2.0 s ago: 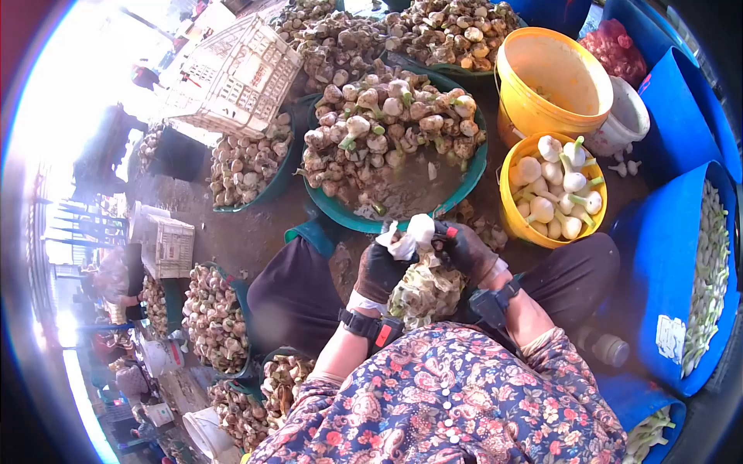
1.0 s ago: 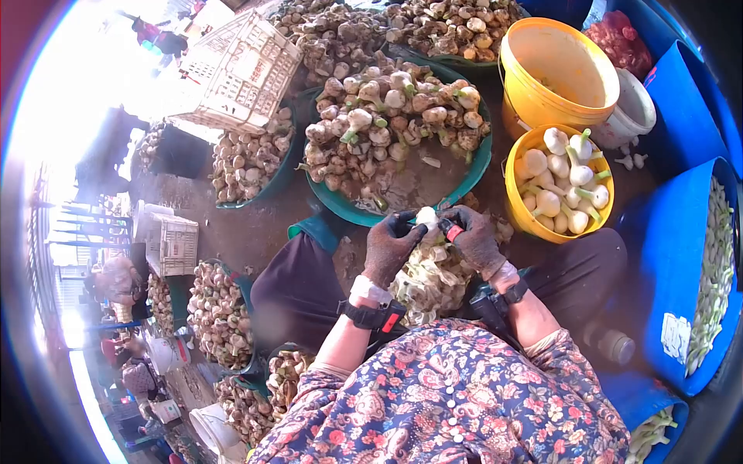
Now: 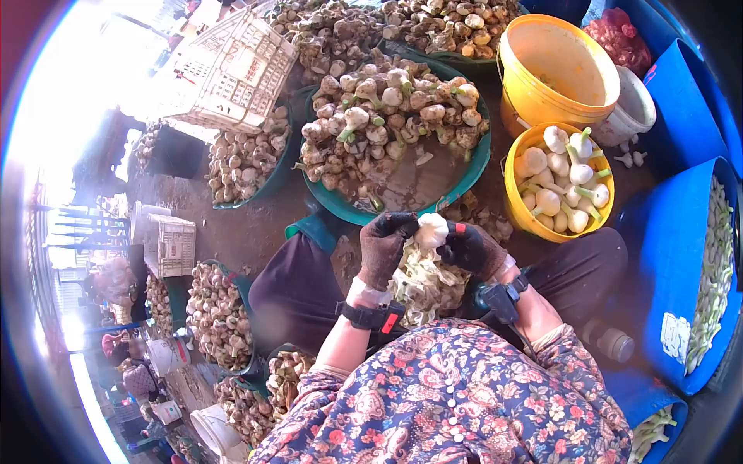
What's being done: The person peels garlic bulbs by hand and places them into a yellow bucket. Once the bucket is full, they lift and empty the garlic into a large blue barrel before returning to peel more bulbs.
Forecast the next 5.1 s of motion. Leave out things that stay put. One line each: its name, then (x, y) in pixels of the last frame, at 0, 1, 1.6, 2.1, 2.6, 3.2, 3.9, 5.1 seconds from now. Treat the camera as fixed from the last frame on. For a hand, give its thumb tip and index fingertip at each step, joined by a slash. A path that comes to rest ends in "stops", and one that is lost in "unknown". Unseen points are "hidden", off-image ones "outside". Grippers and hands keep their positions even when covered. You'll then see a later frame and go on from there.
small yellow bucket with green label: (560, 183) (560, 183) (560, 183) (560, 183) (560, 183) (559, 182) (605, 177) hidden
garlic bulb: (432, 230) (450, 200) (446, 214) (444, 221) (512, 183) (553, 139) (611, 108) hidden
left hand: (415, 226)/(412, 217) (457, 211)/(458, 211) (454, 238)/(447, 244) (433, 223)/(430, 217) (463, 242)/(461, 227) (522, 181)/(517, 183) (548, 127)/(549, 129) outside/(639, 453)
right hand: (437, 251)/(433, 237) (467, 207)/(457, 207) (456, 227)/(449, 218) (462, 210)/(454, 213) (535, 189)/(527, 185) (621, 175)/(604, 188) (671, 220)/(651, 211) unknown

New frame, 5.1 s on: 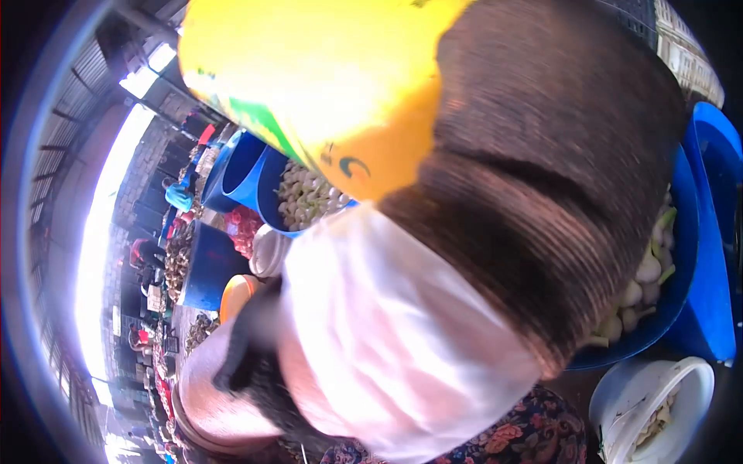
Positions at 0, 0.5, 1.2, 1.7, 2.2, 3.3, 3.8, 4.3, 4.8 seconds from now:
small yellow bucket with green label: (331, 81) (171, 91) (165, 269) (183, 318) (118, 392) (415, 247) (499, 68) (558, 126) (491, 92)
left hand: (365, 305)/(353, 270) (266, 248)/(233, 189) (134, 313)/(135, 296) (157, 307)/(164, 283) (115, 317)/(107, 285) (258, 391)/(249, 380) (270, 398)/(268, 390) (272, 399)/(267, 387) (264, 398)/(256, 388)
right hand: (324, 209)/(305, 202) (329, 214)/(312, 205) (225, 184)/(217, 208) (194, 367)/(161, 352) unknown

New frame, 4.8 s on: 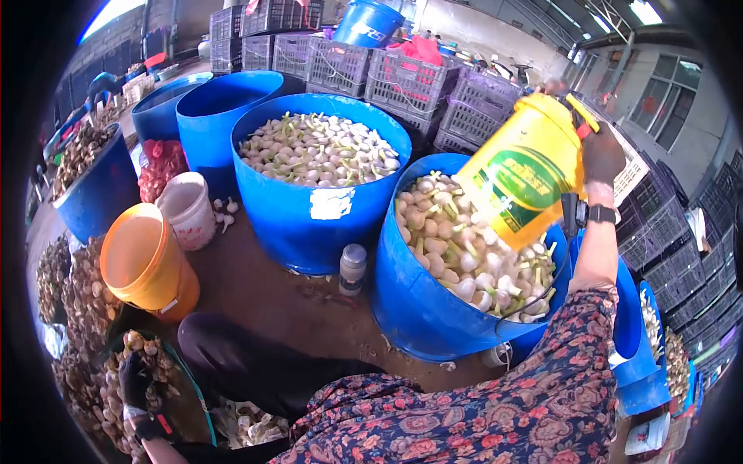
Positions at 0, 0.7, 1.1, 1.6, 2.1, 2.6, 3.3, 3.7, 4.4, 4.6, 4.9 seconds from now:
small yellow bucket with green label: (526, 172) (482, 163) (509, 165) (444, 172) (526, 178) (456, 166) (568, 198) (532, 245) (538, 193) (528, 128) (342, 134)
left hand: (144, 369)/(136, 352) (140, 375)/(131, 353) (146, 377)/(138, 356) (139, 369)/(133, 354) (130, 351)/(138, 356) (145, 357)/(149, 362) (146, 360)/(150, 361) (156, 358)/(158, 358) (158, 364)/(160, 369) (159, 370)/(161, 376) (157, 381)/(156, 384)
right hand: (583, 121)/(594, 129) (454, 161)/(467, 160) (575, 115)/(586, 122) (412, 173)/(423, 164) (586, 117)/(602, 126) (432, 154)/(445, 150) (634, 154)/(646, 159) (552, 240)/(571, 252) (614, 126)/(627, 132) (626, 67)/(633, 70) outside

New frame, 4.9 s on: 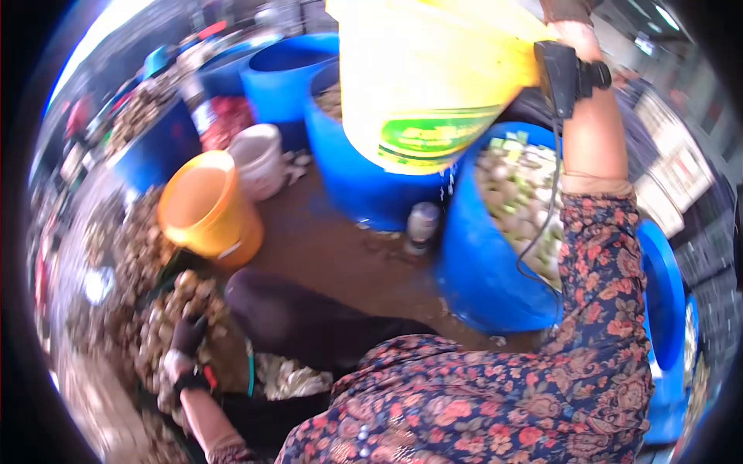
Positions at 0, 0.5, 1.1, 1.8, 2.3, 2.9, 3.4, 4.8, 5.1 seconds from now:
small yellow bucket with green label: (432, 79) (264, 204) (271, 237) stops
left hand: (205, 319)/(203, 322) (185, 365)/(174, 355) (196, 375)/(187, 373) (208, 403)/(208, 409) (169, 366)/(164, 371) (228, 340)/(236, 347) (250, 341)/(227, 347) (221, 357)/(227, 348) (220, 351)/(225, 345)
right hand: outside (238, 121)/(254, 123) (335, 244)/(308, 219) (295, 182)/(307, 181) (251, 363)/(244, 362) (241, 341)/(252, 340) (237, 331)/(252, 341) (242, 345)/(220, 339) (239, 321)/(240, 325)

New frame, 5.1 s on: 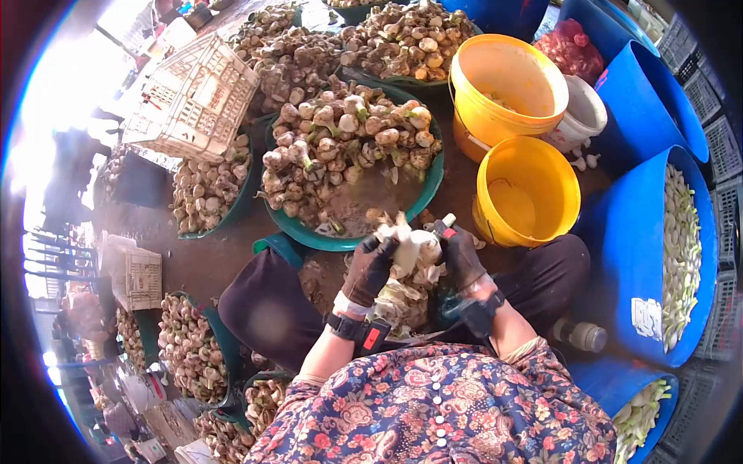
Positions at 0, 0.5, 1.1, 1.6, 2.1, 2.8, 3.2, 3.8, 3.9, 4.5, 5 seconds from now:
garlic bulb: (418, 245) (420, 249) (432, 235) (498, 170) (498, 170) hidden hidden hidden hidden hidden hidden
garlic bulb: hidden hidden hidden hidden (407, 236) (414, 236) (414, 251) (395, 244) (389, 242) (420, 224) (416, 242)
left hand: (394, 237)/(402, 232) (416, 261)/(411, 232) (387, 264)/(379, 258) (395, 220)/(393, 207) (420, 246)/(413, 223) (419, 248)/(416, 227) (407, 254)/(407, 250) (387, 243)/(397, 241) (384, 244)/(393, 243) (396, 247)/(396, 239) (409, 245)/(404, 234)
right hand: (436, 227)/(431, 227) (428, 220)/(423, 224) (447, 210)/(431, 215) (437, 213)/(420, 230) (422, 224)/(425, 235) (433, 221)/(414, 241) (410, 256)/(413, 243) (411, 265)/(403, 250) (407, 255)/(411, 249) (427, 237)/(415, 227) (416, 255)/(408, 243)

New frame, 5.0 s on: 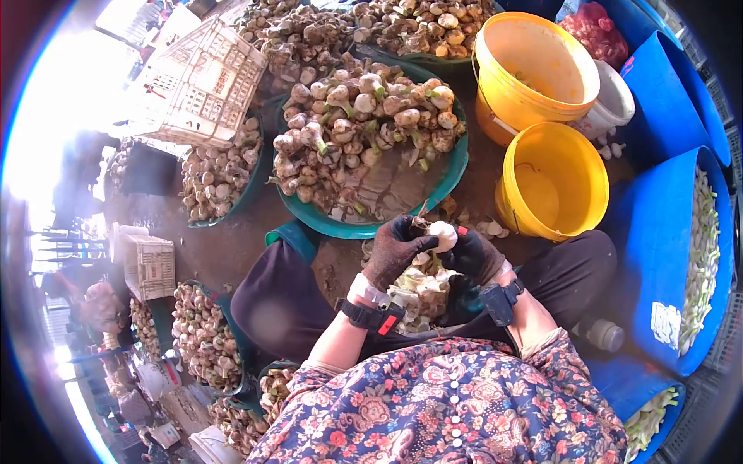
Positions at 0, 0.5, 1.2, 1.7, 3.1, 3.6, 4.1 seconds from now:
garlic bulb: (441, 235) (444, 219) hidden hidden hidden hidden hidden
garlic bulb: hidden hidden (408, 221) (431, 238) (413, 230) (452, 208) (443, 216)
left hand: (433, 239)/(428, 227) (440, 292)/(443, 271) (407, 201)/(418, 205) (444, 245)/(444, 231) (407, 232)/(411, 226) (426, 257)/(417, 233) (423, 219)/(421, 212)
right hand: (441, 249)/(432, 236) (462, 208)/(452, 211) (454, 198)/(456, 196) (438, 223)/(440, 220) (437, 232)/(432, 217) (472, 197)/(454, 199) (466, 207)/(448, 203)

